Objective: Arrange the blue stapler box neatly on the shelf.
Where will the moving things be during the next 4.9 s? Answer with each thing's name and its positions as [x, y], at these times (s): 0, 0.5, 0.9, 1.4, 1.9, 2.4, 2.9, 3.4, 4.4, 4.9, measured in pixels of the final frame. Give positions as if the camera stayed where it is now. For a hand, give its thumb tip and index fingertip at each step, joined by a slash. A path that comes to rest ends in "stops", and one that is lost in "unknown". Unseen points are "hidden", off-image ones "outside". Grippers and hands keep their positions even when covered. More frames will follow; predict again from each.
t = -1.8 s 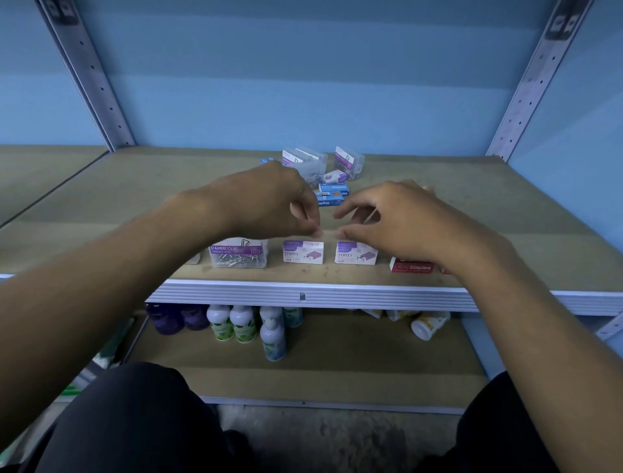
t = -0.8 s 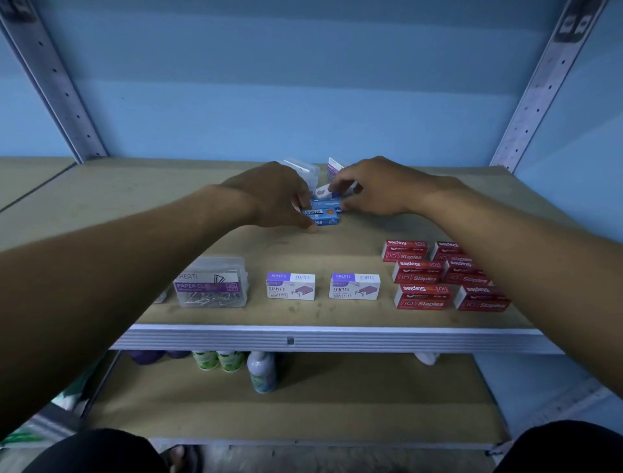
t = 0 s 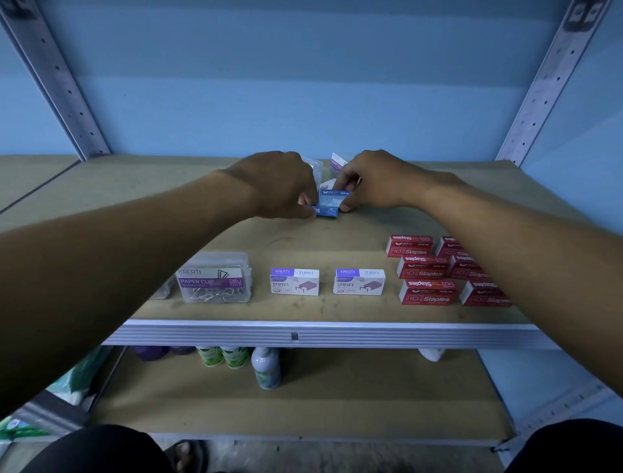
blue staples box: [326, 211] [313, 212] [313, 215] [316, 215] [318, 204] [300, 221] [298, 221] [333, 201] [546, 265] [543, 294]
blue staples box: [335, 199] [351, 205] [353, 206] [352, 206] [352, 206] [352, 206] [353, 206] [381, 191] [611, 268] [599, 291]
left hand: [316, 210]/[313, 207] [304, 199]/[302, 204] [308, 199]/[312, 200] [320, 220]/[323, 205] [318, 203]/[325, 192] [301, 227]/[310, 214] [306, 213]/[310, 209] [342, 193]/[344, 187] [583, 266]/[565, 252] [583, 296]/[566, 281]
right hand: [341, 207]/[335, 194] [360, 209]/[353, 196] [357, 198]/[350, 194] [351, 204]/[342, 196] [353, 204]/[344, 196] [352, 202]/[343, 197] [347, 200]/[338, 196] [380, 184]/[368, 181] [618, 263]/[596, 254] [610, 288]/[587, 277]

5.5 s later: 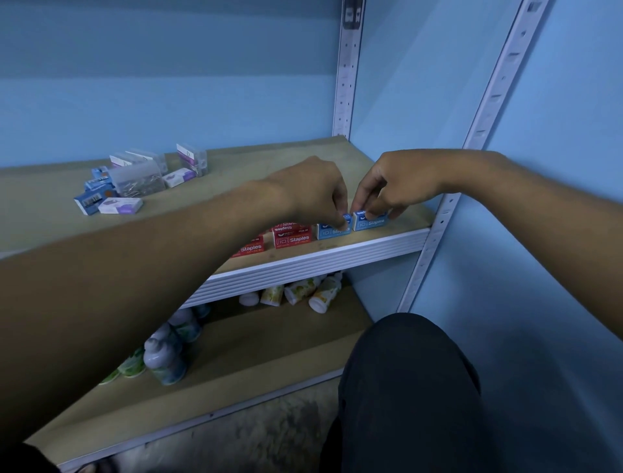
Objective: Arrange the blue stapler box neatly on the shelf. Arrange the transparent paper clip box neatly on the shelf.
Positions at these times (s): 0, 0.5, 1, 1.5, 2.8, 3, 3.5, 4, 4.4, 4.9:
clear paper clip box: [137, 179] [137, 179] [137, 179] [137, 179] [161, 178] [173, 192] [172, 205] [171, 210] [167, 198] [149, 202]
clear paper clip box: [192, 159] [192, 159] [192, 159] [192, 159] [195, 153] [211, 170] [222, 183] [223, 183] [219, 188] [215, 191]
left hand: [348, 222]/[342, 214] [263, 180]/[262, 174] [139, 190]/[142, 175] [128, 175]/[127, 149] [162, 182]/[161, 163] [173, 204]/[170, 182] [176, 217]/[172, 191] [185, 206]/[172, 200] [175, 181]/[165, 169] [146, 196]/[149, 177]
right hand: [366, 214]/[353, 213] [297, 186]/[286, 182] [215, 187]/[207, 178] [186, 170]/[176, 133] [204, 150]/[178, 136] [219, 167]/[191, 153] [226, 181]/[203, 165] [224, 182]/[205, 166] [228, 184]/[200, 172] [225, 187]/[196, 174]

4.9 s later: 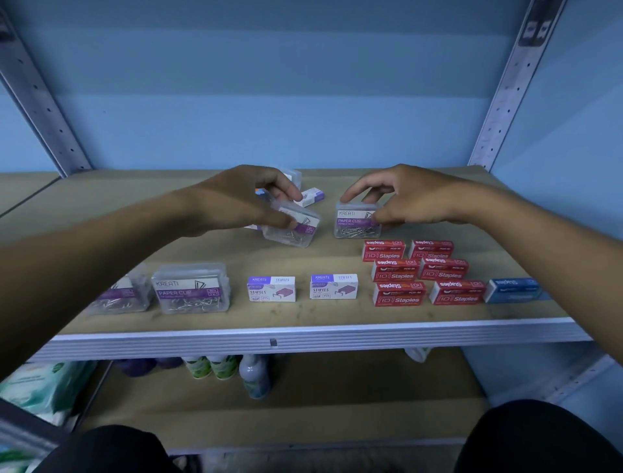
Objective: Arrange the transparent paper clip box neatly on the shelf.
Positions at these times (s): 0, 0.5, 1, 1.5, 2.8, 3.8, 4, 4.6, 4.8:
clear paper clip box: [291, 224] [281, 232] [216, 215] [143, 218] [155, 252] stops
clear paper clip box: [357, 220] [355, 220] [296, 211] [209, 217] [202, 248] stops
purple and white staples box: [258, 224] [258, 224] [258, 224] [258, 224] [258, 224] [258, 224] [256, 223] [260, 220] [266, 214]
purple and white staples box: [311, 197] [311, 197] [311, 197] [311, 197] [311, 197] [311, 197] [304, 196] [311, 190] [316, 185]
left hand: [297, 221]/[301, 200] [290, 231]/[290, 219] [222, 214]/[223, 199] [136, 216]/[149, 199] [148, 236]/[160, 216] [266, 215]/[276, 198] [271, 222]/[279, 201] [274, 229]/[280, 215] [284, 218]/[287, 200]
right hand: [371, 218]/[344, 201] [351, 214]/[334, 200] [296, 203]/[277, 188] [205, 208]/[184, 193] [198, 212]/[198, 212] [302, 198]/[313, 181] [292, 202]/[323, 194] [302, 209]/[312, 191] [318, 209]/[311, 181]

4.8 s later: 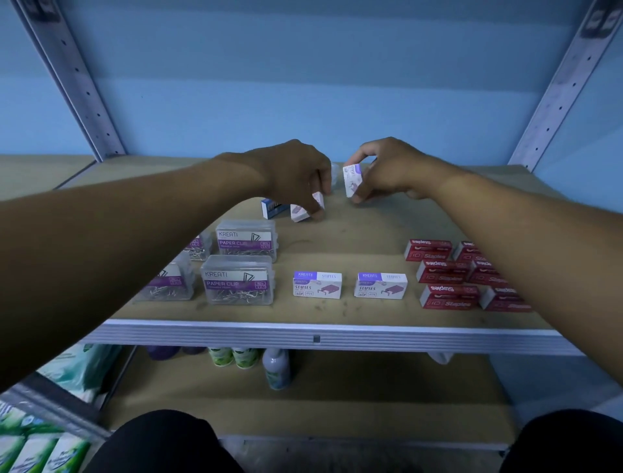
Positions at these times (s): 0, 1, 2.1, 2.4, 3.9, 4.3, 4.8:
purple and white staples box: [307, 207] [318, 224] [319, 214] [321, 224] [320, 258] stops
purple and white staples box: [354, 179] [363, 221] [365, 218] [372, 232] [376, 260] stops
left hand: [324, 213]/[327, 194] [309, 230]/[313, 217] [325, 212]/[331, 199] [329, 223]/[335, 208] [295, 197]/[295, 171] [302, 183]/[292, 156] [314, 180]/[299, 155]
right hand: [356, 204]/[349, 174] [369, 225]/[351, 214] [363, 209]/[349, 207] [369, 227]/[356, 221] [356, 205]/[339, 174] [348, 191]/[334, 140] [333, 183]/[324, 147]

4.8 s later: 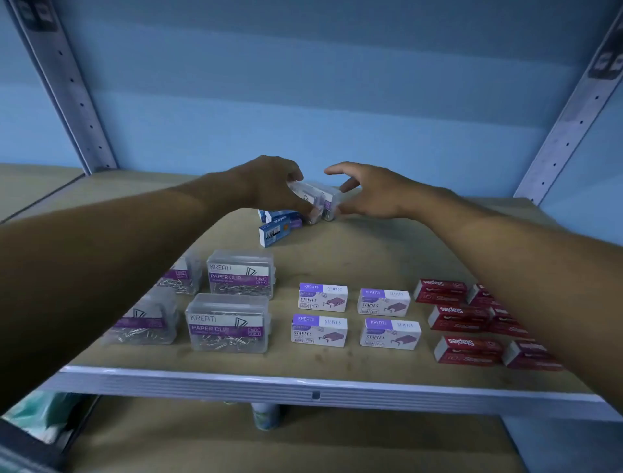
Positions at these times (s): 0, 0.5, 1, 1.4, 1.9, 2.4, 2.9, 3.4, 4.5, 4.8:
clear paper clip box: [307, 199] [310, 199] [317, 199] [328, 226] [325, 243] [325, 241] [322, 236] [224, 213] [168, 237] [169, 239]
clear paper clip box: [327, 199] [333, 198] [352, 211] [375, 236] [381, 241] [382, 241] [380, 239] [330, 221] [242, 241] [244, 242]
left hand: [316, 207]/[301, 180] [321, 204]/[302, 178] [341, 196]/[316, 178] [359, 221]/[321, 210] [353, 244]/[314, 226] [351, 241]/[340, 213] [328, 233]/[333, 215] [236, 207]/[246, 188] [181, 235]/[195, 220] [187, 227]/[195, 207]
right hand: [336, 211]/[327, 172] [341, 204]/[328, 183] [377, 220]/[357, 200] [393, 245]/[376, 219] [394, 254]/[381, 222] [381, 233]/[371, 215] [384, 231]/[370, 218] [337, 209]/[321, 199] [241, 240]/[230, 228] [249, 218]/[241, 212]

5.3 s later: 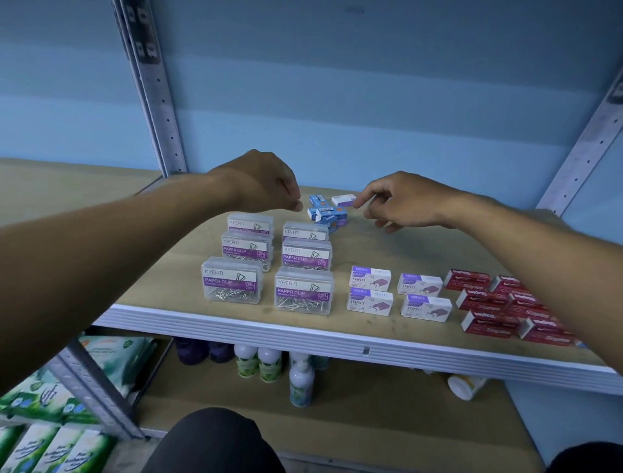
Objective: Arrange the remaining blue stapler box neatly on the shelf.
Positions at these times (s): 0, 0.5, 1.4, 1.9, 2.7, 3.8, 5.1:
blue staples box: [328, 224] [328, 224] [334, 224] [366, 234] [367, 259] [369, 256] [375, 253]
blue staples box: [325, 213] [325, 213] [342, 208] [404, 238] [413, 256] [419, 244] [414, 256]
left hand: [304, 202]/[297, 200] [329, 209]/[320, 210] [335, 216]/[324, 214] [367, 231]/[363, 225] [366, 259]/[364, 245] [369, 263]/[375, 245] [368, 255]/[374, 243]
right hand: [370, 208]/[355, 210] [356, 212]/[343, 201] [352, 207]/[352, 213] [416, 232]/[410, 236] [422, 249]/[417, 250] [416, 242]/[394, 230] [404, 258]/[389, 230]

